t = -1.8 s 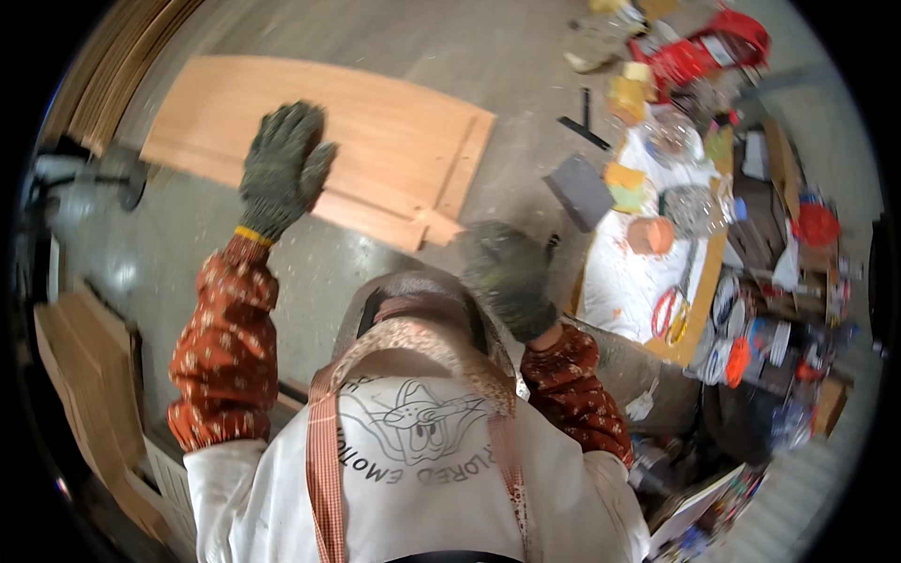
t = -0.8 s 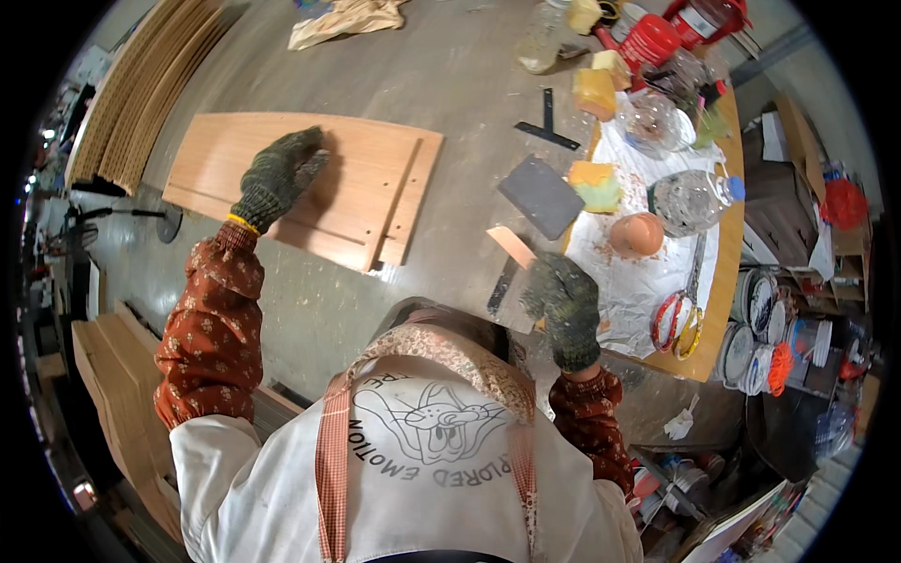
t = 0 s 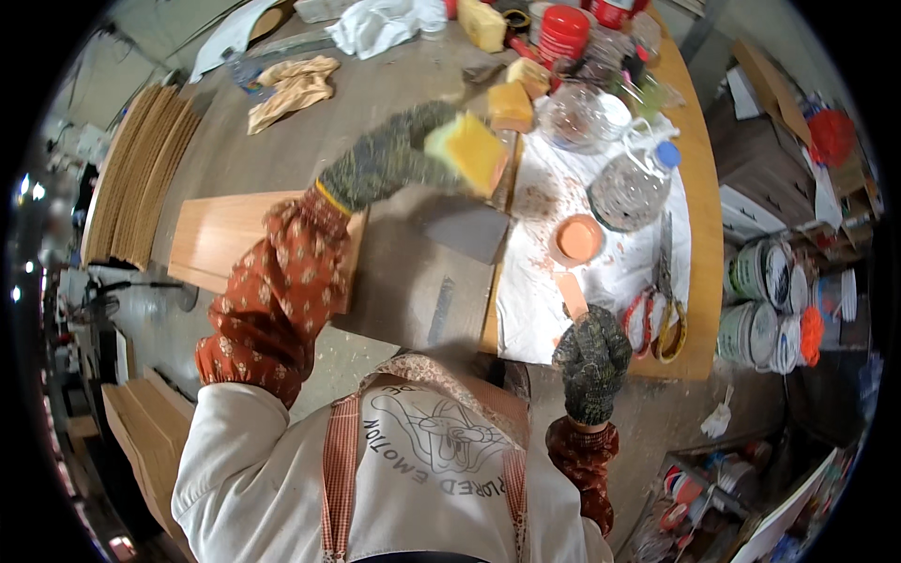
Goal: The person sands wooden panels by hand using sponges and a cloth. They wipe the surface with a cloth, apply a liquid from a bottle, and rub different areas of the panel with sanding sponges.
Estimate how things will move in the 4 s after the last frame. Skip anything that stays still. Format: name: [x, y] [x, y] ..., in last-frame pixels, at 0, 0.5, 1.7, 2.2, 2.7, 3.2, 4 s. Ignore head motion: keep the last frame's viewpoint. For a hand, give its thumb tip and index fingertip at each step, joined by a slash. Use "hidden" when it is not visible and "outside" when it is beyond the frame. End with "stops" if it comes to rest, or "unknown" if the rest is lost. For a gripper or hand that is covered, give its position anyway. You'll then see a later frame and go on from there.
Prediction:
putty-coated spatula strip: [572, 296] [343, 268] [308, 342] [294, 326] [369, 299] [443, 290] [421, 287]
yellow sponge with orange-stained face: [469, 152] [272, 273] [278, 333] [274, 330] [263, 317] [304, 300] [322, 283]
left hand: [455, 181]/[472, 122] [271, 288]/[275, 237] [280, 348]/[286, 302] [281, 348]/[281, 305] [289, 336]/[264, 288] [298, 302]/[316, 274] [336, 308]/[321, 256]
right hand: [576, 331]/[583, 312] [368, 305]/[364, 276] [338, 361]/[334, 350] [329, 368]/[313, 336] [386, 340]/[378, 315] [459, 336]/[446, 320] [439, 333]/[435, 312]

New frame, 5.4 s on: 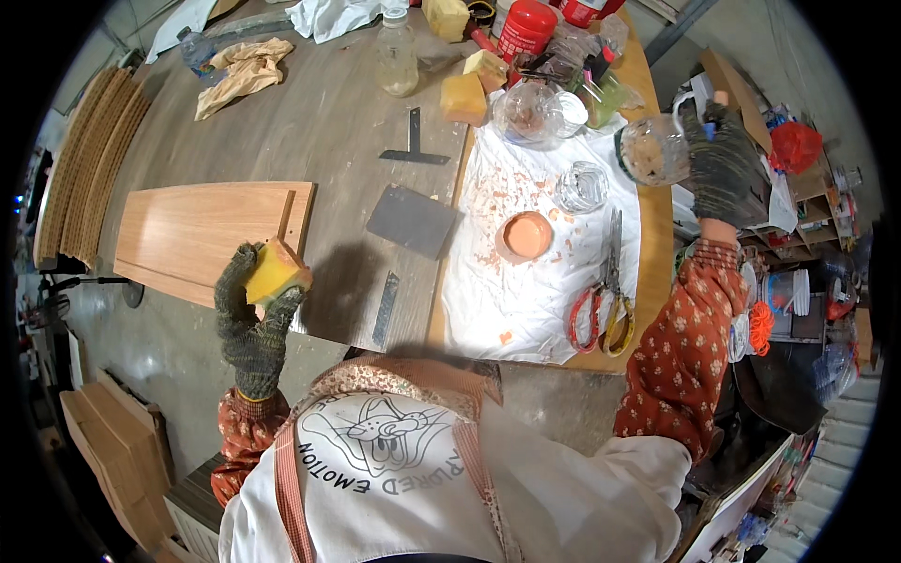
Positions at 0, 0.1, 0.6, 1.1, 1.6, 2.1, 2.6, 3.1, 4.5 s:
grooved wooden panel: [201, 236] [201, 236] [201, 236] [201, 236] [201, 236] [201, 236] [222, 257] [230, 249] [205, 236]
putty-coated spatula strip: [721, 100] [711, 109] [645, 168] hidden hidden hidden hidden hidden hidden
yellow sponge with orange-stained face: [276, 272] [281, 265] [282, 257] [289, 255] [346, 284] [397, 286] [353, 316] [299, 328] hidden
large clear bottle with blue cap and handle: [656, 149] [647, 167] [618, 168] stops
left hand: [295, 293]/[248, 252] [297, 289]/[251, 247] [296, 279]/[254, 237] [310, 277]/[266, 228] [319, 314]/[309, 245] [246, 263]/[246, 223] [264, 224]/[262, 184] [259, 229]/[258, 189] [249, 220]/[243, 192]
right hand: [685, 112]/[712, 107] [671, 122]/[695, 116] [651, 197]/[660, 172] [687, 179]/[692, 153] [411, 287]/[390, 257] [406, 305]/[391, 263] [328, 323]/[363, 283] [288, 341]/[284, 314] [250, 99]/[261, 75]

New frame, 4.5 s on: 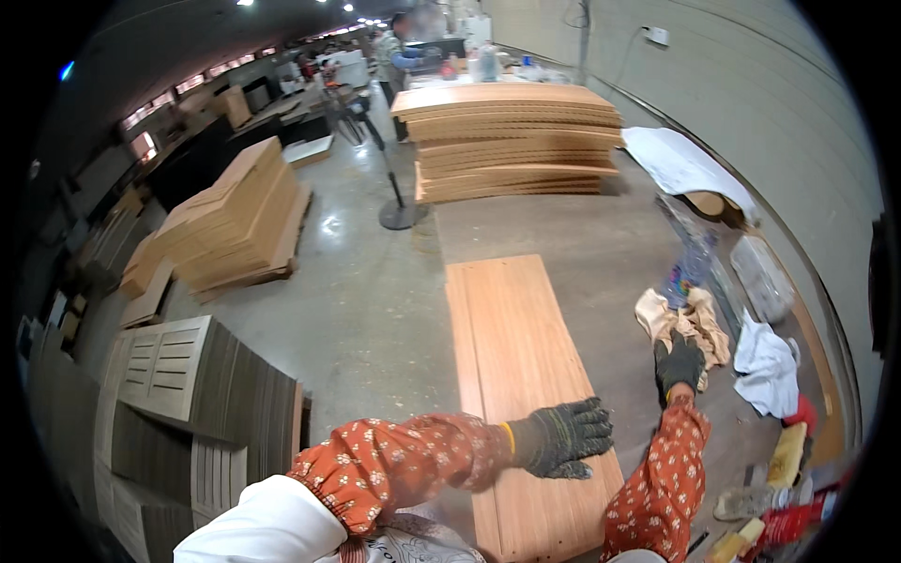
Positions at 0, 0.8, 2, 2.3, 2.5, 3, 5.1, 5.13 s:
beige cloth: [683, 321] [602, 502] [635, 506] [650, 485] [653, 482] [585, 520] [549, 538] [541, 540]
left hand: [585, 470]/[602, 438] [595, 485]/[629, 469] [626, 511]/[618, 502] [614, 494]/[618, 492] [605, 481]/[615, 479] [631, 469]/[641, 461] [612, 481]/[642, 460] [611, 482]/[641, 461]
right hand: [659, 339]/[679, 328] [564, 513]/[608, 503] [579, 522]/[618, 521] [606, 515]/[637, 508] [588, 518]/[622, 515] [515, 541]/[556, 539] [557, 544]/[581, 540] [543, 550]/[574, 544]

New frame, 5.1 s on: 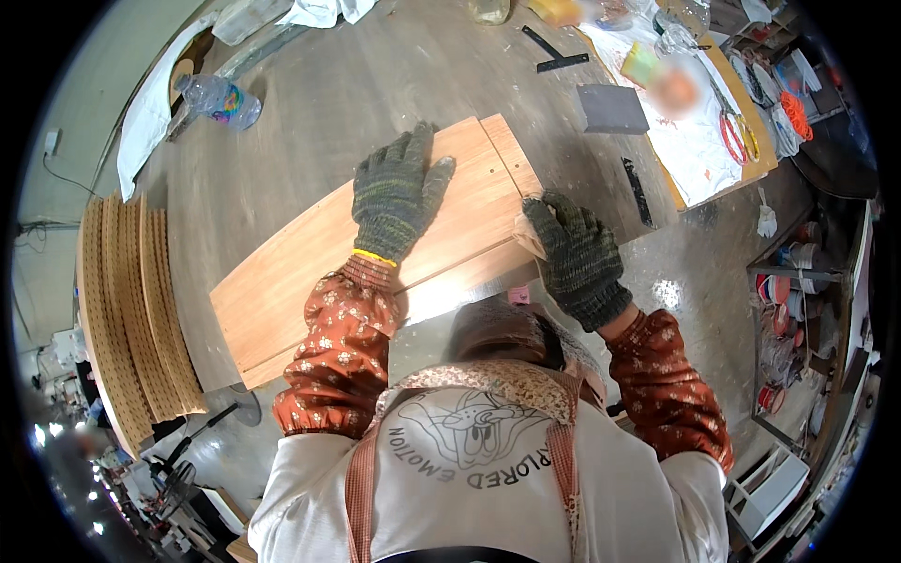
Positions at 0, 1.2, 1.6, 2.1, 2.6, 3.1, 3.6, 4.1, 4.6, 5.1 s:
beige cloth: [528, 234] [640, 227] [521, 189] [498, 200] [378, 181] [363, 177] [355, 176] [373, 185] [426, 172] [650, 307]
small water bottle with colorful label: [221, 100] [221, 100] [221, 100] [221, 100] [231, 95] [246, 167] [241, 139] [247, 149] [296, 98] [285, 64]
left hand: [448, 161]/[424, 126] [448, 179]/[441, 144] [506, 230]/[488, 196] [238, 136]/[226, 130] [256, 89]/[212, 103] [260, 178]/[240, 129] [265, 135]/[269, 102] [286, 153]/[283, 140] [306, 114]/[301, 110] [299, 60]/[284, 48]
right hand: [540, 233]/[530, 198] [634, 225]/[667, 184] [509, 240]/[533, 125] [515, 197]/[527, 132] [403, 153]/[405, 132] [360, 153]/[354, 136] [340, 149]/[338, 128] [338, 180]/[337, 156] [426, 152]/[423, 133] [670, 310]/[686, 291]

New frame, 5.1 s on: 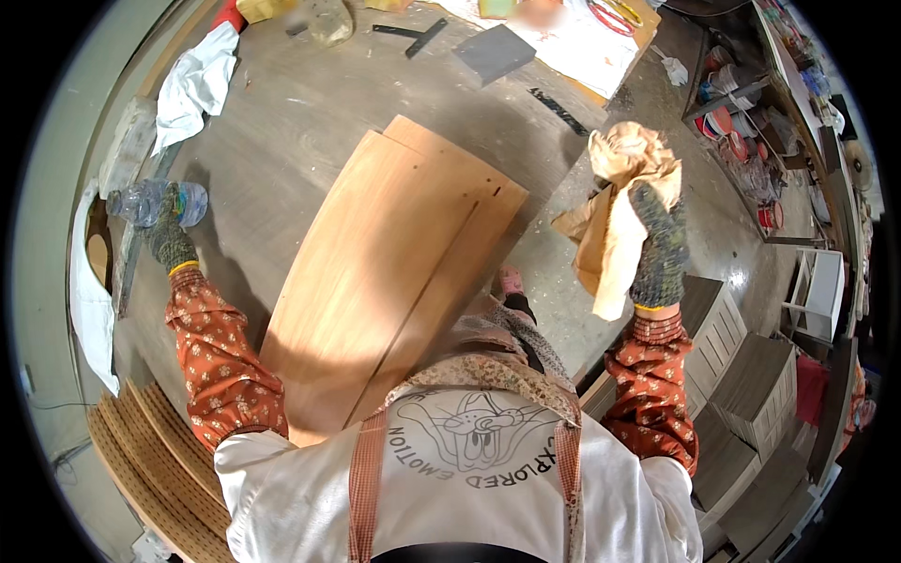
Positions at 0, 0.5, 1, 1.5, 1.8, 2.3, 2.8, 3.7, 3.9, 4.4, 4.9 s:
beige cloth: [619, 204] [513, 184] [395, 186] [368, 184] [332, 259] [353, 185] [288, 303] [237, 407] [252, 432] [268, 460] [263, 456]
left hand: [171, 190]/[152, 188] [315, 233]/[284, 216] [325, 222]/[298, 198] [315, 452]/[292, 453] [316, 449]/[293, 443] [318, 447]/[291, 445] [313, 453]/[288, 446] [326, 394]/[290, 391] [335, 401]/[305, 414] [328, 401]/[305, 411] [329, 418]/[307, 427]
right hand: [640, 195]/[642, 169] [492, 184]/[499, 117] [323, 176]/[296, 154] [315, 182]/[284, 173] [287, 306]/[257, 300] [317, 214]/[290, 214] [272, 354]/[255, 355] [223, 431]/[219, 437] [279, 453]/[275, 455] [326, 463]/[334, 472] [310, 470]/[309, 479]

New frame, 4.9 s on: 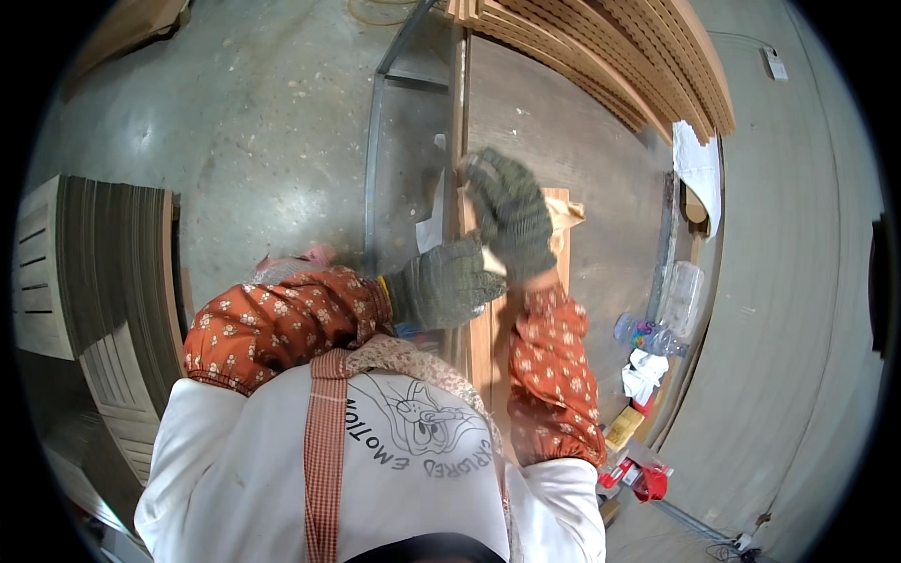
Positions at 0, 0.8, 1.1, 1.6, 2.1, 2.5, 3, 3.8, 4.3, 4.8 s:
grooved wooden panel: [500, 317] [500, 317] [500, 317] [500, 317] [500, 317] [500, 317] [500, 317] [500, 317] [494, 365] [470, 358]
beige cloth: [549, 221] [464, 451] [453, 282] [435, 302] [449, 422] [426, 432] [427, 504] [407, 494] [434, 509] [434, 488]
left hand: [477, 301]/[498, 277] [535, 244]/[561, 232] [538, 248]/[558, 239] [538, 251]/[556, 241] [537, 237]/[557, 234] [535, 258]/[559, 259] [504, 366]/[543, 377] [434, 329]/[473, 382] [453, 304]/[487, 352] [448, 294]/[480, 335]
right hand: [473, 190]/[468, 168] [480, 420]/[505, 428] [429, 203]/[459, 186] [431, 225]/[468, 222] [450, 364]/[471, 358] [437, 383]/[464, 388] [436, 471]/[464, 483] [406, 499]/[429, 507] [435, 512]/[457, 522] [411, 488]/[433, 488]

